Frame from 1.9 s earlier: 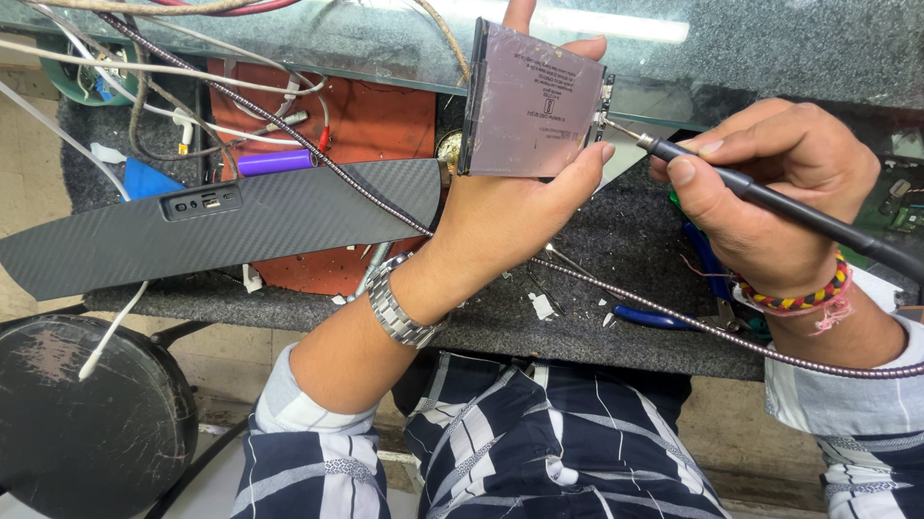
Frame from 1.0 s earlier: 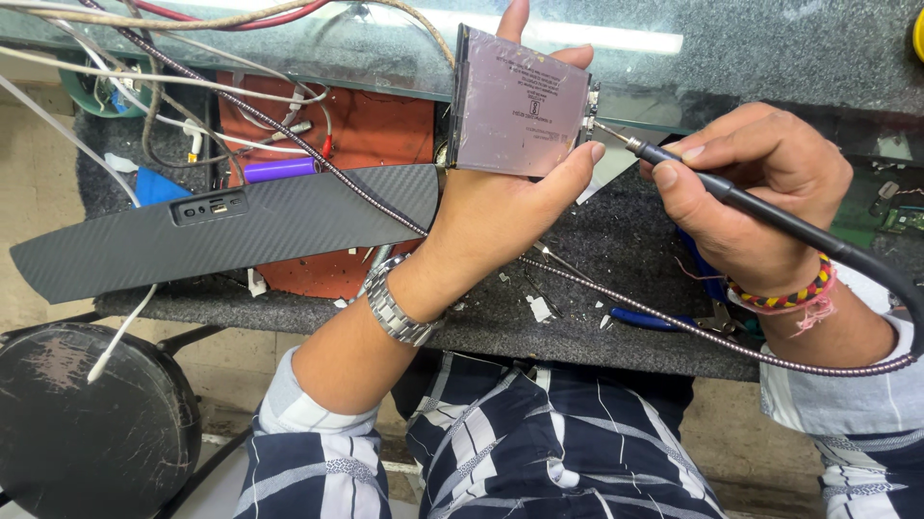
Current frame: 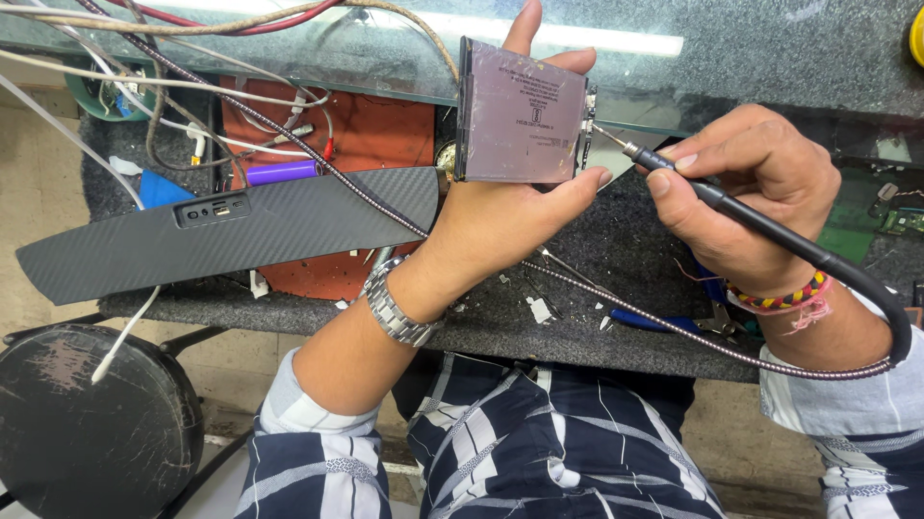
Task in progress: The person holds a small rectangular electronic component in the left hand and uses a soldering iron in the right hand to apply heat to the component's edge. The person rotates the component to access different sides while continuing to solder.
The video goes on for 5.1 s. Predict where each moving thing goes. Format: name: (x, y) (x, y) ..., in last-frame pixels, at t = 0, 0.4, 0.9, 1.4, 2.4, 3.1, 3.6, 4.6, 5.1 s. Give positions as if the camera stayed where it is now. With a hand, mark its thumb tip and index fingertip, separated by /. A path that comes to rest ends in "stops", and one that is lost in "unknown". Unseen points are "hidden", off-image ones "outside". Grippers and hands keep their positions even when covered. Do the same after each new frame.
flat grey phone battery: (521, 114) (526, 119) (524, 122) (524, 131) (532, 143) (528, 135) stops
black corded soldering iron: (729, 206) (728, 208) (728, 213) (732, 213) (724, 216) (704, 203) stops
left hand: (603, 176)/(522, 29) (600, 180)/(531, 30) (597, 168)/(565, 65) (597, 169)/(542, 51) (606, 163)/(550, 45) (595, 167)/(515, 41) (595, 167)/(514, 40) (595, 166)/(507, 37) (595, 170)/(511, 44)

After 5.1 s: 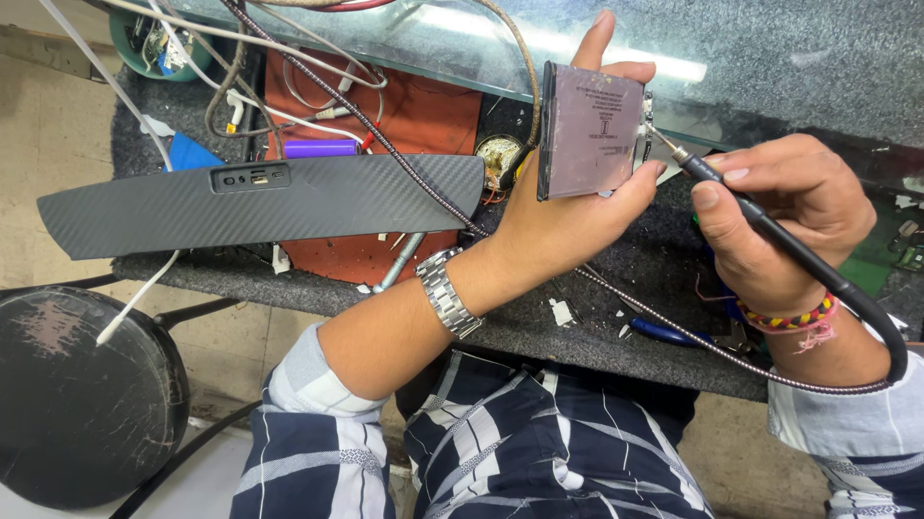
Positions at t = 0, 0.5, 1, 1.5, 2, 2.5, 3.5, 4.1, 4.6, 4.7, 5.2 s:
black corded soldering iron: (755, 215) (753, 221) (754, 219) (757, 218) (768, 229) (770, 231) (779, 214) stops
left hand: (655, 173)/(594, 37) (657, 176)/(591, 40) (658, 173)/(593, 41) (659, 173)/(597, 37) (657, 175)/(599, 49) (659, 177)/(604, 49) (669, 184)/(617, 48) (670, 188)/(623, 53) (664, 187)/(630, 51) (673, 183)/(625, 45) (666, 182)/(620, 50)
right hand: (707, 185)/(738, 182) (703, 187)/(735, 184) (704, 186)/(737, 183) (707, 187)/(741, 180) (712, 190)/(740, 190) (714, 191)/(741, 188) (725, 182)/(756, 174) (725, 187)/(753, 179) stops

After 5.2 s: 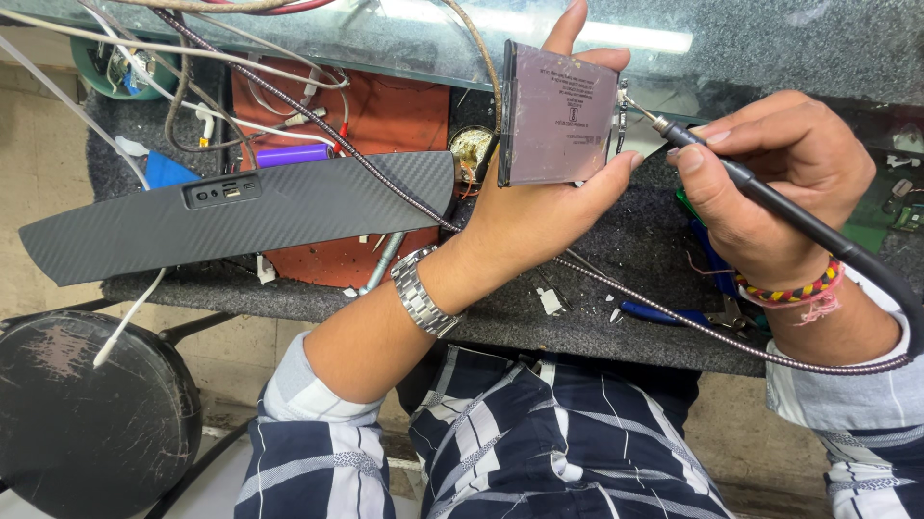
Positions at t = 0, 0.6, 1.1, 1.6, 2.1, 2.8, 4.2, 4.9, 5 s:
black corded soldering iron: (754, 187) (759, 186) (733, 210) (737, 206) (730, 218) (730, 214) (727, 220) stops
left hand: (635, 159)/(569, 25) (628, 151)/(608, 55) (624, 153)/(595, 36) (621, 156)/(594, 39) (620, 160)/(597, 51) (616, 159)/(602, 51) (623, 158)/(602, 54) stops
right hand: (695, 157)/(723, 149) (700, 147)/(725, 146) (670, 176)/(707, 164) (668, 172)/(701, 163) (667, 193)/(692, 178) (666, 186)/(698, 177) (668, 196)/(691, 185) stops

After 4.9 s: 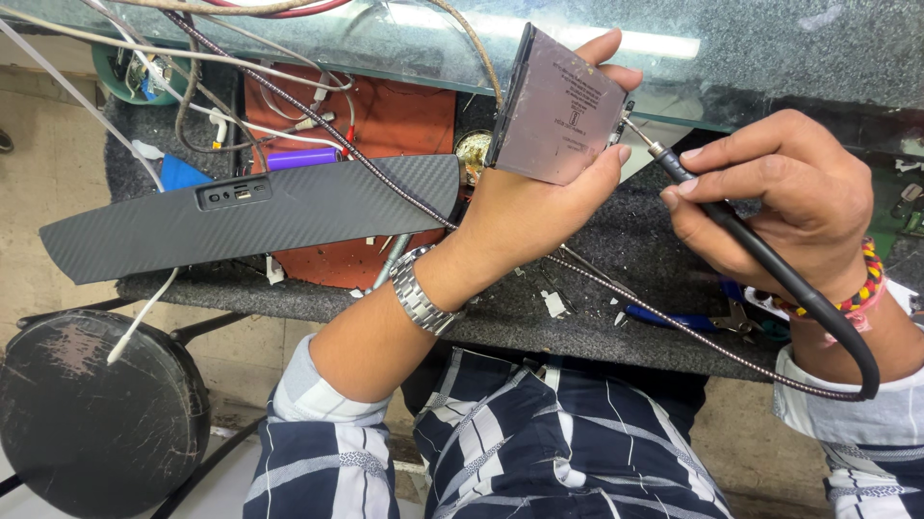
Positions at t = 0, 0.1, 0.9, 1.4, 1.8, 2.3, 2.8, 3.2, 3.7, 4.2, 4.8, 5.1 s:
flat grey phone battery: (559, 108) (559, 107) (555, 106) (555, 106) (556, 104) (557, 106) (553, 107) (571, 123) (565, 129) (576, 141) (551, 80) (541, 70)
black corded soldering iron: (728, 218) (729, 219) (724, 226) (722, 222) (724, 221) (724, 224) (766, 202) (763, 185) (739, 189) (743, 205) (748, 210) (769, 210)
left hand: (621, 156)/(604, 55) (621, 154)/(604, 59) (614, 162)/(599, 59) (616, 160)/(598, 59) (619, 161)/(600, 56) (620, 161)/(602, 62) (625, 157)/(603, 54) (635, 165)/(619, 64) (631, 165)/(625, 80) (640, 179)/(638, 91) (609, 134)/(607, 117) (593, 126)/(588, 101)
right hand: (668, 194)/(693, 183) (670, 197)/(694, 187) (664, 202)/(691, 188) (665, 199)/(691, 186) (664, 199)/(692, 186) (667, 202)/(692, 189) (714, 171)/(758, 150) (664, 178)/(725, 149) (631, 227)/(698, 160) (648, 196)/(700, 172) (666, 189)/(695, 169) (761, 218)/(710, 138)

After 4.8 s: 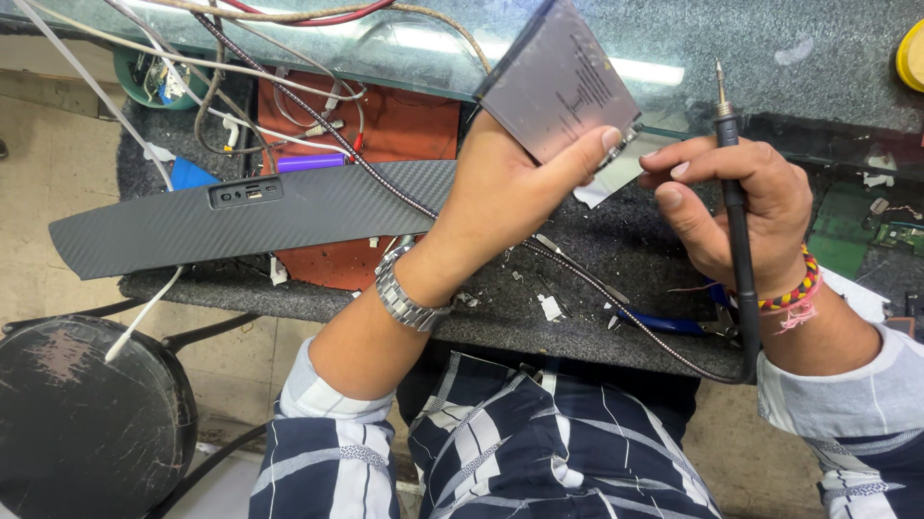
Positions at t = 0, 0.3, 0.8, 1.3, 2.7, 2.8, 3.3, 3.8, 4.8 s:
black corded soldering iron: (736, 209) (756, 203) (737, 208) (727, 219) (727, 222) stops
left hand: (610, 137)/(608, 122) (596, 129)/(590, 108) (590, 127)/(551, 60) (588, 126)/(553, 53) (594, 128)/(558, 56) (593, 126)/(554, 56) stops
right hand: (662, 190)/(688, 172) (749, 209)/(702, 140) (674, 187)/(690, 166) (657, 191)/(678, 172) (657, 193)/(681, 175) stops

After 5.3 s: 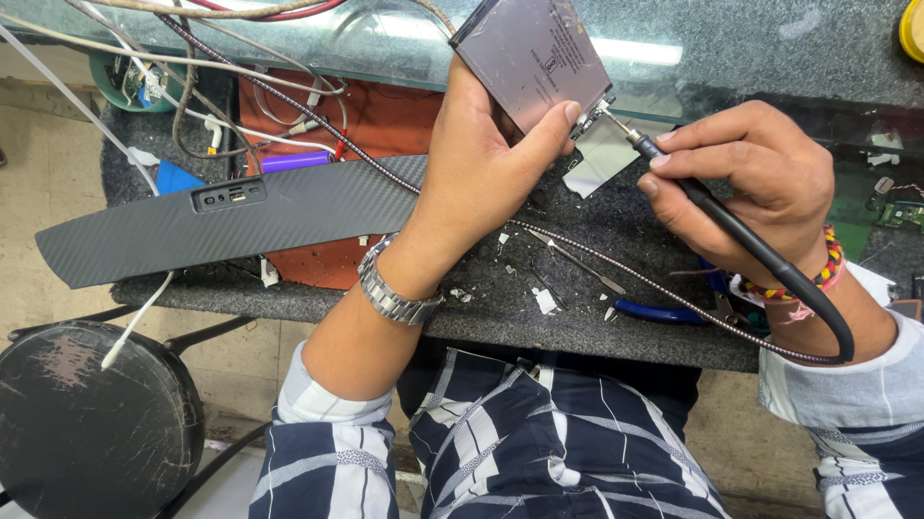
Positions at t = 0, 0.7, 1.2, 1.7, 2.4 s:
black corded soldering iron: (713, 208) (720, 199) (744, 190) hidden hidden
right hand: (643, 178)/(664, 159) (652, 173)/(674, 153) (684, 154)/(710, 141) (870, 52)/(895, 39) (856, 49)/(882, 36)

